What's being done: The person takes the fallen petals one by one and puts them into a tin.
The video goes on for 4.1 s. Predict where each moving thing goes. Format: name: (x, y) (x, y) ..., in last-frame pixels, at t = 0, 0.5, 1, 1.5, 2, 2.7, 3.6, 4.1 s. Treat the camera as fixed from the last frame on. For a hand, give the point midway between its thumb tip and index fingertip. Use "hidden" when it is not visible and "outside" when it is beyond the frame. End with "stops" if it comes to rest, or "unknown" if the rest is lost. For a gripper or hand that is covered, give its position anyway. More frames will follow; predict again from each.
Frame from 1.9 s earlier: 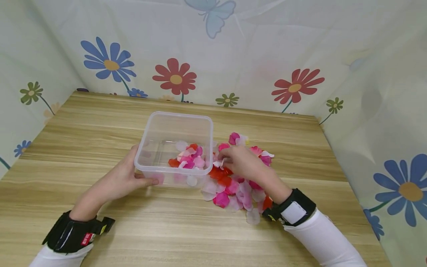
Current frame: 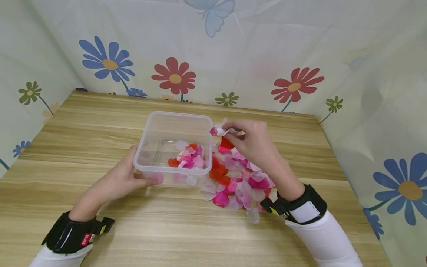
bunch of white, red and pink petals: (222, 135) (208, 134) (193, 140) (189, 148) (188, 162) stops
right hand: (226, 134) (213, 134) (199, 139) (193, 147) (193, 147) (197, 144) (223, 138) (228, 150)

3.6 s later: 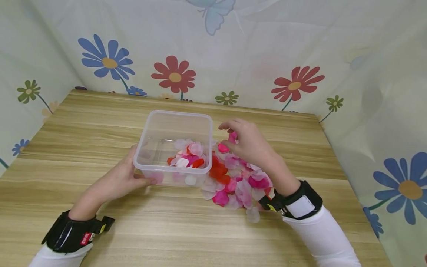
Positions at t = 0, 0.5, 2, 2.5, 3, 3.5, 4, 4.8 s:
bunch of pink and cream petals: (255, 155) (255, 155) (255, 155) (246, 157) (247, 159) (248, 162) (249, 162) (249, 156)
right hand: (223, 137) (228, 149) (245, 160) (248, 161) (248, 161) (250, 164) (252, 163) (253, 156)

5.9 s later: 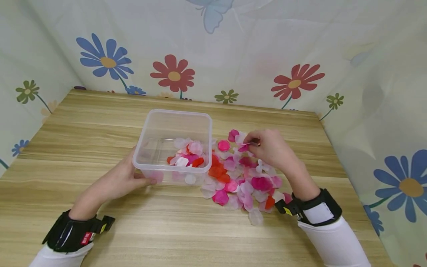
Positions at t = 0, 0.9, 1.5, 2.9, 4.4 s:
bunch of pink and cream petals: (244, 145) (228, 136) (210, 136) (187, 146) (188, 154)
right hand: (248, 146) (233, 138) (215, 141) (192, 149) (219, 144)

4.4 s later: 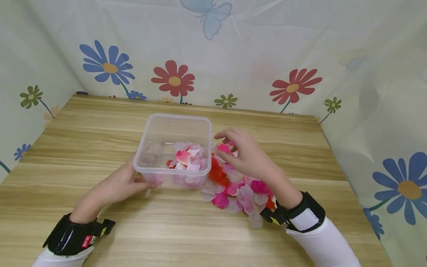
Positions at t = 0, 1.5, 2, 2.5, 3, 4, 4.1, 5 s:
bunch of pale pink and magenta petals: (246, 198) (246, 198) (246, 198) (244, 200) (242, 199) (236, 193) (236, 193) (237, 181)
right hand: (219, 147) (243, 193) (243, 201) (242, 200) (241, 198) (242, 192) (243, 191) (245, 180)

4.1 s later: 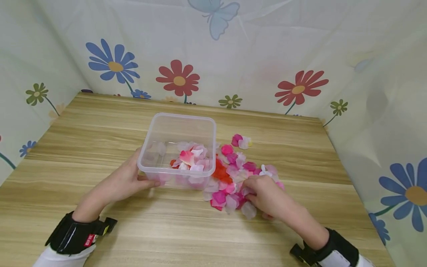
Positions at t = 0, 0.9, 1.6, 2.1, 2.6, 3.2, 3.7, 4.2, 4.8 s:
bunch of pale pink and magenta petals: (240, 194) (242, 182) (244, 165) (235, 159) (214, 151) (201, 148) (195, 148) (192, 150) (194, 158)
right hand: (247, 193) (249, 181) (248, 167) (237, 160) (218, 154) (206, 151) (200, 152) stops

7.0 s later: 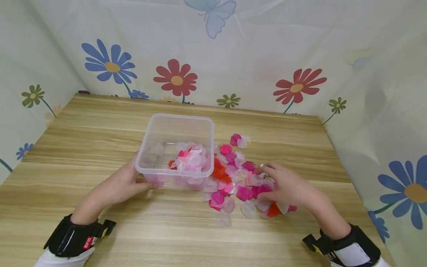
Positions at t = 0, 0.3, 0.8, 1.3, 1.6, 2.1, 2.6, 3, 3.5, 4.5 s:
bunch of magenta, red and white petals: (264, 192) (264, 192) (264, 192) (264, 193) (263, 193) (265, 191) (264, 189) (262, 186) (260, 180) (249, 168)
right hand: (260, 184) (261, 190) (260, 198) (260, 195) (261, 193) (262, 192) (264, 191) (263, 188) (262, 181) (250, 166)

